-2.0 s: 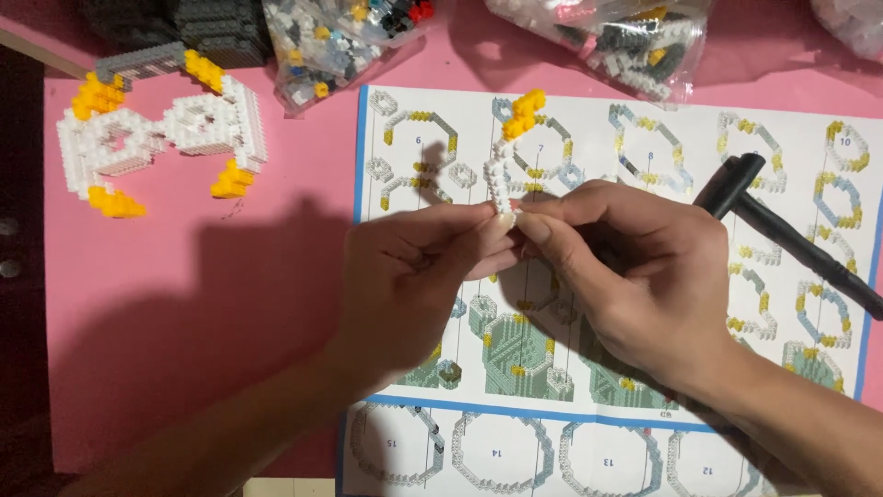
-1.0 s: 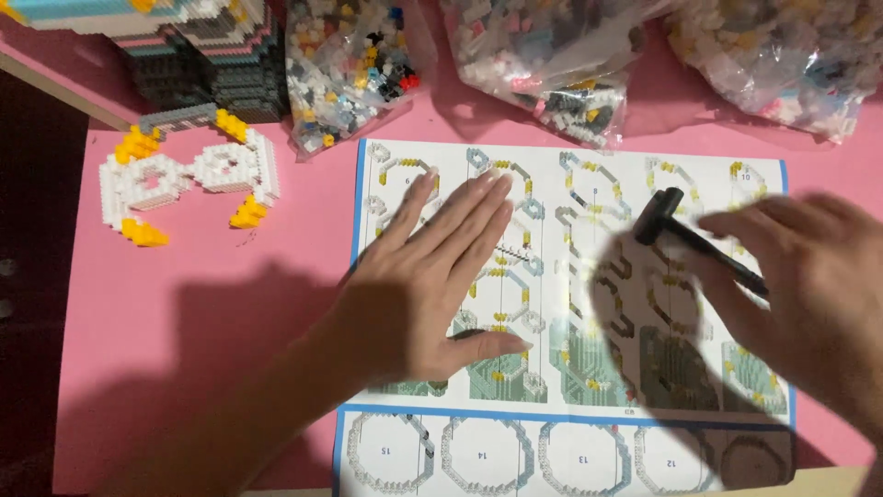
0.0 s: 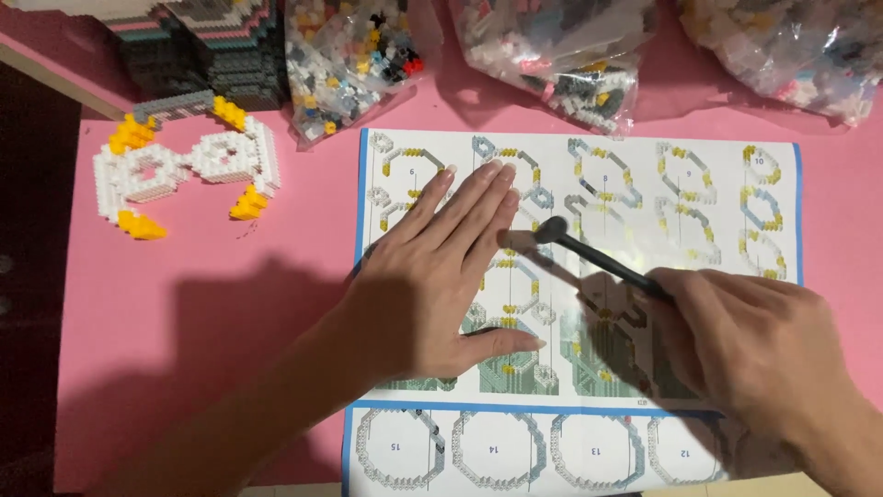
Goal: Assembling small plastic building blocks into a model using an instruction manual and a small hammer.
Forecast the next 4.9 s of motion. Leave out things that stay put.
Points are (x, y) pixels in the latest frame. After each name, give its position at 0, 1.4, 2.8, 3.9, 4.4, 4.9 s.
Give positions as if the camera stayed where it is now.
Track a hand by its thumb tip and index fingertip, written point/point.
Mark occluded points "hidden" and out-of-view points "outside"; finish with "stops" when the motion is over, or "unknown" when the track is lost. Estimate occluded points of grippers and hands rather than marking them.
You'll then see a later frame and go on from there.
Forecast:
white and yellow block assembly: (508, 240) (531, 269) (498, 270) (486, 268) (479, 266) (502, 265)
small black hammer: (610, 265) (681, 214) (690, 224) stops
left hand: (543, 347)/(514, 195) (527, 289)/(526, 274) (555, 242)/(563, 256) (499, 232)/(523, 240) (486, 242)/(515, 243) (504, 269)/(523, 268)
right hand: (659, 306)/(663, 283) (739, 233)/(730, 258) outside (866, 33)/(854, 26) unknown

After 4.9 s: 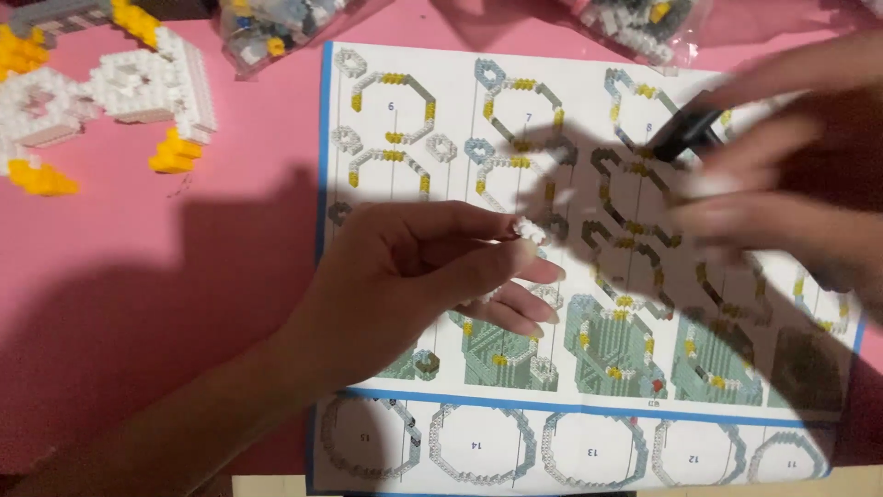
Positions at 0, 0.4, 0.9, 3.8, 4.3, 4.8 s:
white and yellow block assembly: (513, 248) (540, 260) (534, 251) (518, 246) (513, 237) (523, 246)
tiny white block: hidden (578, 195) (569, 212) hidden hidden (551, 244)
left hand: (515, 257)/(539, 251) (530, 288)/(546, 266) (528, 272)/(552, 260) (509, 262)/(532, 246) (508, 253)/(529, 246) (513, 266)/(536, 251)

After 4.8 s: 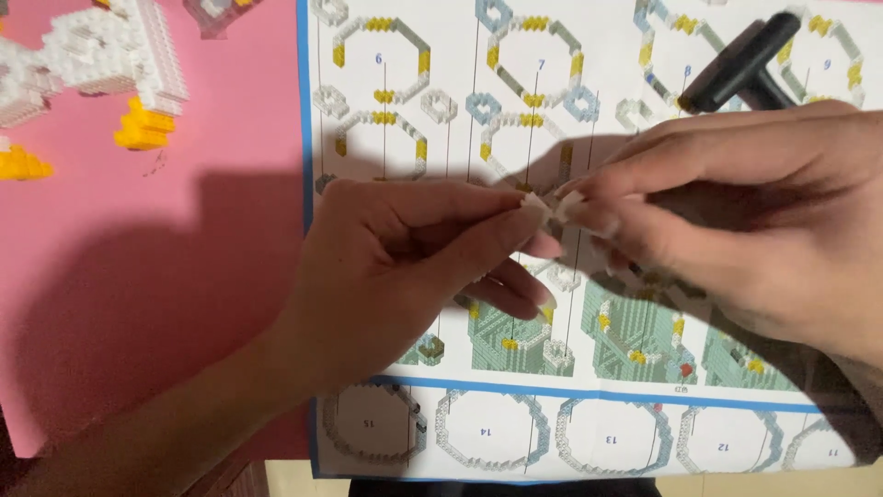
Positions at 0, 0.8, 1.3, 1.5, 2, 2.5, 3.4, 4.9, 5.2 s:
white and yellow block assembly: (534, 206) (552, 278) (553, 285) (551, 282) (548, 275) (551, 276) (550, 273) (546, 261) (547, 259)
tiny white block: (568, 204) (570, 252) (567, 259) (563, 257) (558, 252) (560, 254) (557, 256) (550, 246) (550, 244)
left hand: (522, 229)/(550, 212) (536, 280)/(559, 290) (539, 285)/(557, 302) (537, 284)/(554, 310) (539, 280)/(556, 298) (542, 280)/(557, 296) (543, 280)/(555, 298) (540, 271)/(558, 270) (539, 272)/(559, 268)
right hand: (594, 204)/(596, 179) (600, 258)/(568, 240) (590, 266)/(563, 254) (585, 268)/(562, 256) (579, 256)/(562, 244) (582, 254)/(564, 245) (580, 258)/(563, 251) (555, 245)/(560, 254) (553, 245)/(558, 255)

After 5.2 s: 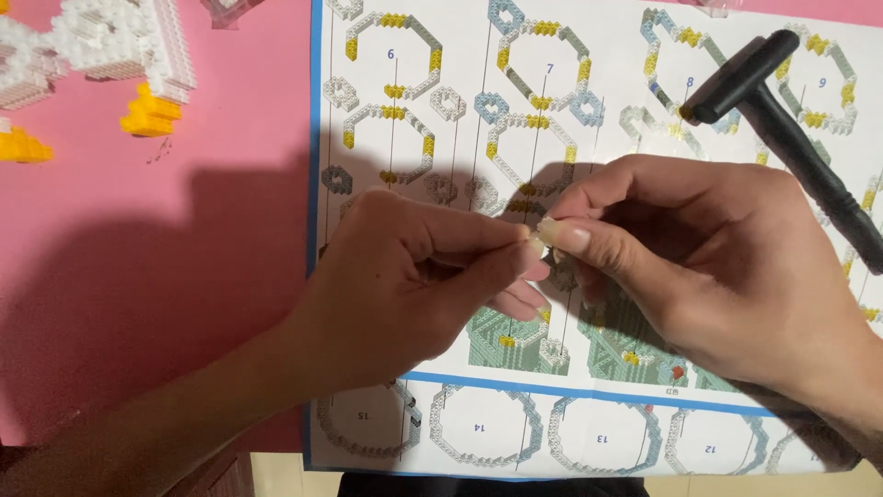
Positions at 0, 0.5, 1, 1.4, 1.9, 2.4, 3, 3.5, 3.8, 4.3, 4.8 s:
white and yellow block assembly: (542, 246) (507, 241) (571, 204) (568, 201) (571, 203) (568, 194) (564, 197) stops
small black hammer: (800, 155) (800, 155) (800, 155) (809, 146) (705, 229) (677, 233) (679, 228) (685, 237) (720, 241) (718, 228) (854, 175)
left hand: (534, 255)/(554, 255) (553, 277)/(538, 189) (603, 366)/(573, 140) (600, 379)/(566, 139) (597, 381)/(559, 142) (595, 380)/(559, 139) (599, 380)/(547, 150) (593, 377)/(554, 141) (596, 378)/(551, 145) (599, 378)/(547, 145) (597, 357)/(559, 142)
right hand: (548, 232)/(553, 243) (578, 210)/(574, 234) (797, 204)/(820, 183) (850, 237)/outside (771, 329)/(778, 312) (765, 335)/(761, 342) (771, 330)/(763, 327) (782, 334)/(772, 348) (800, 334)/(782, 344) (775, 328)/(766, 336) outside/(862, 310)

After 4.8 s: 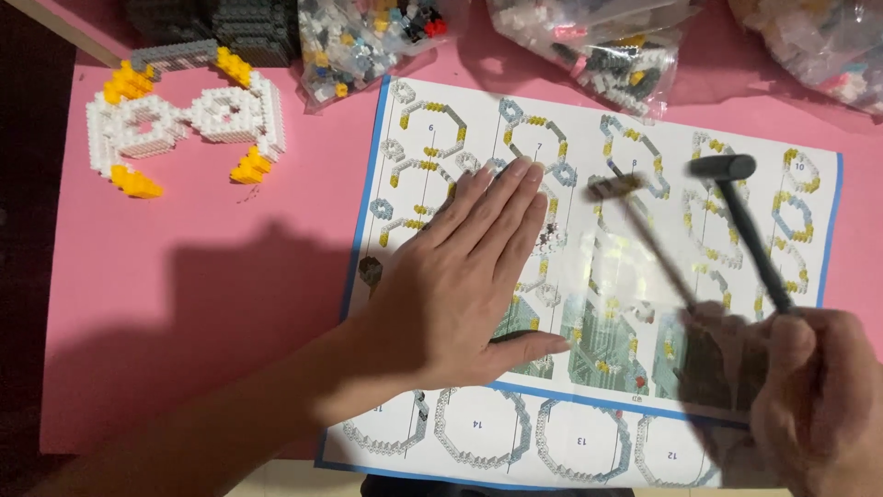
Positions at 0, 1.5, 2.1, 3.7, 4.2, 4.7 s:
white and yellow block assembly: (548, 235) (557, 246) (534, 229) (541, 280) (537, 273) (520, 287)
small black hammer: (752, 242) (768, 226) (757, 226) stops
left hand: (573, 350)/(545, 194) (540, 286)/(545, 233) (533, 259)/(538, 239) (534, 288)/(541, 280) (530, 276)/(539, 269) (533, 275)/(525, 281)
right hand: (796, 327)/(773, 344) (794, 302)/(787, 316) (785, 301)/(779, 312) (768, 329)/(777, 313) (787, 305)/(776, 317) unknown

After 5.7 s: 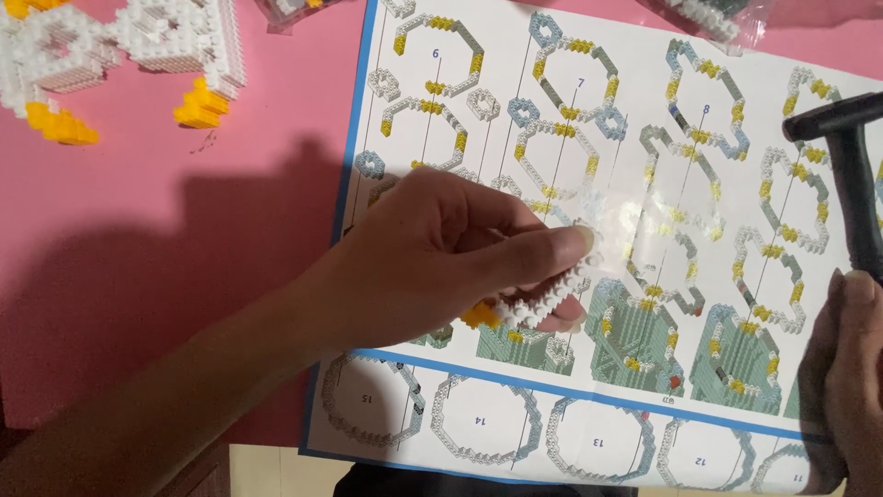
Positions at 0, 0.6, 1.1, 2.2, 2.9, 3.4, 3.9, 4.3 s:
white and yellow block assembly: (542, 298) (577, 263) (535, 281) (512, 231) (509, 229) (522, 237) (566, 221) (560, 210)
small black hammer: (857, 191) (852, 197) (850, 196) (847, 218) stops
tiny yellow block: hidden hidden hidden hidden hidden hidden outside (647, 182)
left hand: (575, 248)/(555, 302) (564, 277)/(581, 246) (557, 261)/(555, 246) (536, 143)/(575, 202) (530, 161)/(573, 215) (566, 194)/(572, 248) (557, 250)/(568, 217) (556, 239)/(567, 229)
right hand: (841, 309)/(807, 289) (864, 288)/(820, 280) (864, 291)/(821, 283) outside outside outside (874, 282)/(859, 263) (655, 202)/(630, 180)

